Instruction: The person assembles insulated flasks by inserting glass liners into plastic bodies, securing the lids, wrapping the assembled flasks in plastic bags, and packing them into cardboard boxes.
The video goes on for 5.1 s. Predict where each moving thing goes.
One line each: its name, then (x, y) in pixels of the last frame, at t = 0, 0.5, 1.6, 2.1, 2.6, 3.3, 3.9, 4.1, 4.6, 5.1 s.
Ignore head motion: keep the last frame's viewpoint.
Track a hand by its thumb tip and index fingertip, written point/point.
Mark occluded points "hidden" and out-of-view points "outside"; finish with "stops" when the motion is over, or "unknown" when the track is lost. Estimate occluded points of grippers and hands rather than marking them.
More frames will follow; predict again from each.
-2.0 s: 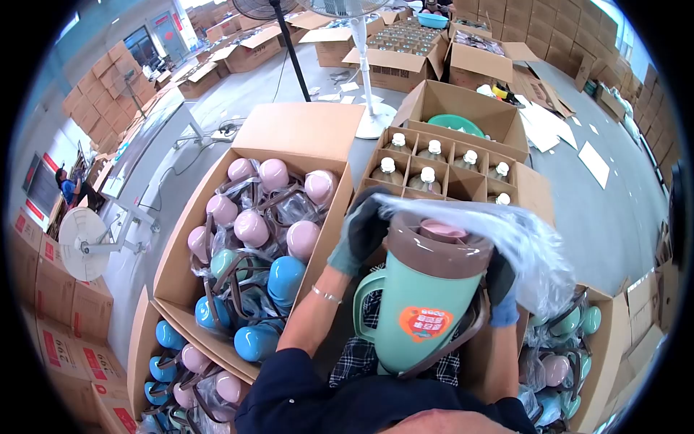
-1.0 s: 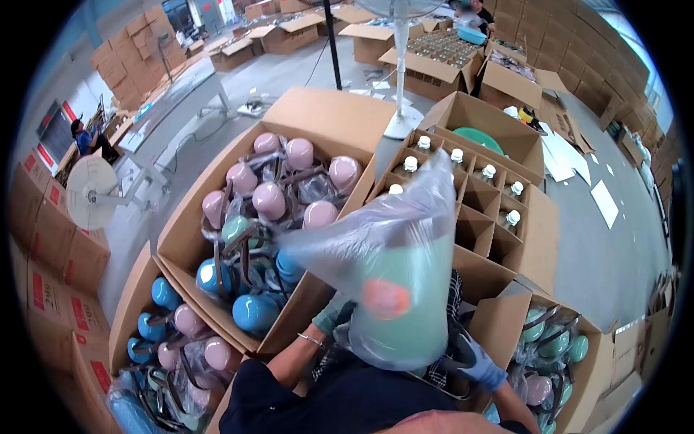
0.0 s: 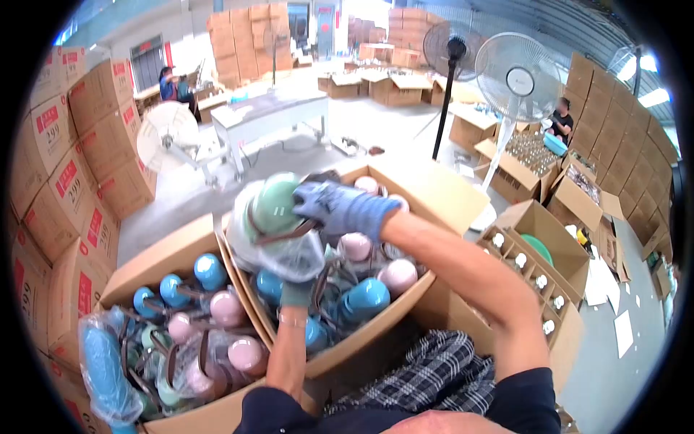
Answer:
green flask with brown handle: (276, 215) (258, 242) (263, 247) stops
clear plastic bag: (276, 241) (263, 255) (266, 241) stops
pink flask body with brown handle: (303, 222) (303, 222) (293, 225) (423, 273) (495, 343) (501, 354) (525, 324) stops
clear plastic bag: (298, 241) (298, 241) (307, 233) (431, 204) (512, 278) (467, 307) stops
brown screw lid with pink center: hidden hidden hidden hidden (515, 320) (522, 312) (559, 279) (531, 274) (531, 276) (530, 268)
silver glass liner: (545, 328) (545, 328) (545, 328) (545, 328) (545, 328) (545, 328) (545, 328) (545, 328) (545, 328) (567, 305)
left hand: (309, 237)/(295, 219) (280, 243)/(274, 233) (285, 209)/(288, 202) (371, 380)/(409, 363) (497, 377)/(517, 357) (511, 295)/(519, 286) (556, 282)/(557, 267) (531, 260)/(528, 260) (527, 278)/(525, 270) (531, 281)/(540, 285)
right hand: (318, 221)/(301, 217) (363, 271)/(352, 245) (401, 283)/(403, 263) (468, 260)/(472, 245) (549, 290)/(538, 283) (530, 313)/(522, 306) (545, 273)/(541, 264) (553, 273)/(557, 262) (547, 300)/(547, 299) (566, 306)/(577, 293)

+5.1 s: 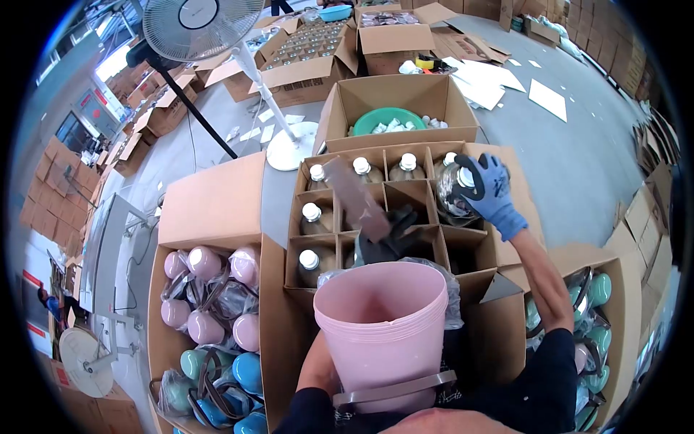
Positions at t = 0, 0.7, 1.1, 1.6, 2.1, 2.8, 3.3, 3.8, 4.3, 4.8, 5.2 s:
pink flask body with brown handle: (383, 336) (394, 385) (388, 405) (388, 406) (383, 414) (332, 429) outside outside (341, 424) (358, 420) (354, 408)
brown screw lid with pink center: (357, 200) (276, 305) (273, 299) (397, 335) (371, 424) (306, 370) (343, 421) outside (312, 396) (334, 402) (323, 378)
silver glass liner: (460, 190) (378, 285) hidden hidden hidden hidden hidden hidden hidden hidden hidden
left hand: (372, 215)/(393, 203) (348, 321)/(352, 296) (254, 305)/(261, 279) (372, 363)/(376, 310) (359, 349)/(364, 331) outside/(325, 414) (319, 419)/(327, 395) (311, 417)/(327, 402) (302, 410)/(318, 394) (317, 419)/(325, 398) (292, 390)/(320, 389)
right hand: (459, 192)/(460, 164) (417, 296)/(409, 229) (387, 321)/(372, 308) (421, 298)/(405, 284) (407, 427)/(394, 401) (331, 353)/(329, 332) (348, 409)/(382, 381) (336, 427)/(329, 401) (330, 375)/(322, 355) (345, 386)/(356, 368) (343, 348)/(338, 336)

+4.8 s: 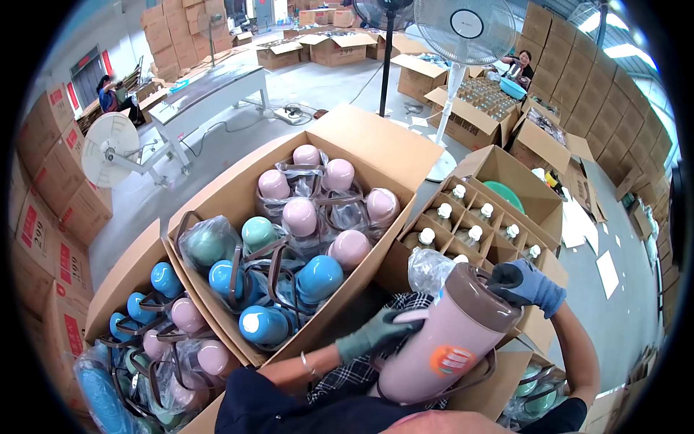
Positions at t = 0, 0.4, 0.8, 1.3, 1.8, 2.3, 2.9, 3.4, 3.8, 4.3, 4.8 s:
pink flask body with brown handle: (445, 342) (445, 333) (468, 336) (468, 336) (468, 336) (468, 336) (430, 336) (448, 342) (448, 349) (424, 309) (450, 298)
clear plastic bag: (429, 270) (429, 270) (429, 270) (453, 294) (463, 278) (463, 260) (448, 296) (446, 288) (453, 294) (380, 237) (410, 206)
brown screw lid with pink center: (484, 296) (479, 281) (506, 291) (506, 291) (506, 291) (506, 291) (456, 278) hidden hidden hidden hidden
left hand: (417, 326)/(423, 317) (411, 295)/(422, 309) (404, 280)/(409, 278) (442, 293)/(442, 283) (461, 247)/(453, 226) (454, 244)/(460, 230) (389, 324)/(391, 304) (414, 321)/(418, 314) (412, 330)/(423, 324) (359, 296)/(384, 302) (409, 285)/(421, 284)
right hand: (490, 291)/(495, 287) (500, 269)/(493, 265) (535, 280)/(530, 273) (495, 285)/(492, 281) (495, 276)/(498, 270) (519, 279)/(528, 264) (438, 424)/(428, 419) (472, 371)/(490, 342) outside (442, 432)/(446, 408) (394, 391)/(411, 366)

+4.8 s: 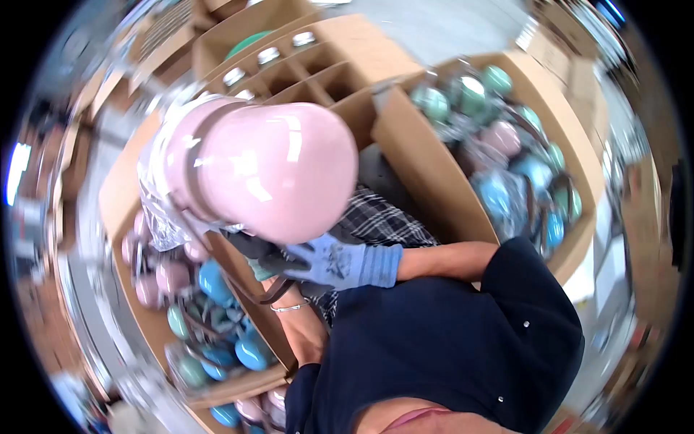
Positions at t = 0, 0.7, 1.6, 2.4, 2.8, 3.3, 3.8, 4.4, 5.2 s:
pink flask body with brown handle: (260, 168) (569, 149) (498, 149) (518, 112) hidden hidden hidden hidden hidden
clear plastic bag: (168, 179) (471, 127) (500, 138) hidden hidden hidden hidden hidden hidden
green flask with brown handle: (430, 105) (430, 105) (430, 105) outside (268, 158) (294, 187) (276, 199) (260, 210) (281, 193)
clear plastic bag: hidden hidden (462, 116) (441, 95) (361, 94) stops
left hand: (218, 218)/(224, 203) (520, 157)/(548, 162) (403, 183)/(423, 181) (337, 119)/(363, 111) (198, 129)/(212, 113) (241, 135)/(243, 127) (207, 141)/(219, 132) (173, 200)/(187, 180) (200, 174)/(205, 158)
right hand: (316, 281)/(285, 258) (635, 224)/(633, 193) (512, 140)/(495, 127) unknown

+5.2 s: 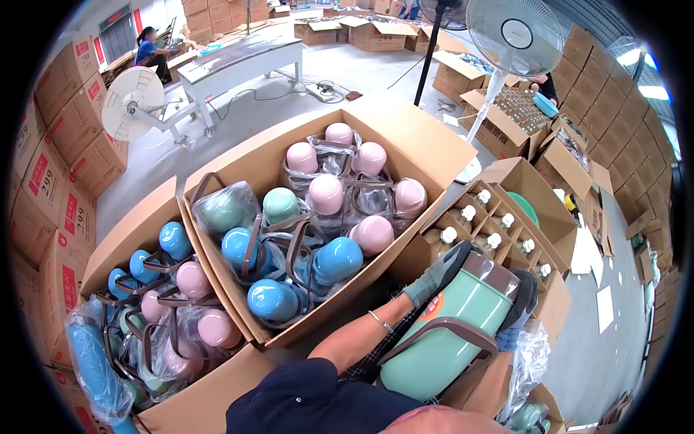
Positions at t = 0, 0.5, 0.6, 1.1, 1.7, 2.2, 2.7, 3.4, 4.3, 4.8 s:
right hand: (527, 279)/(514, 276) (526, 281)/(513, 277) (525, 282)/(514, 278) (519, 292)/(522, 280) (522, 290)/(521, 283) stops

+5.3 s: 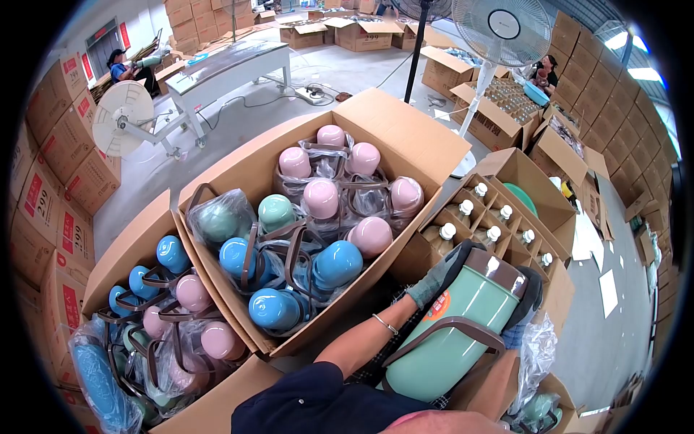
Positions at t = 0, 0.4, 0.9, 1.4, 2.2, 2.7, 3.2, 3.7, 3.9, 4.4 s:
left hand: (468, 247)/(480, 251) (471, 251)/(481, 247) (470, 242)/(484, 244) (470, 245)/(483, 245) (471, 247)/(484, 248) (471, 248)/(483, 247) (472, 253)/(482, 246) (473, 258)/(481, 247) stops
right hand: (532, 279)/(517, 273) (532, 278)/(518, 274) (518, 275)/(518, 269) (521, 274)/(517, 269) (530, 277)/(518, 273) (533, 275)/(519, 274) (535, 274)/(519, 273) (531, 274)/(520, 270) stops

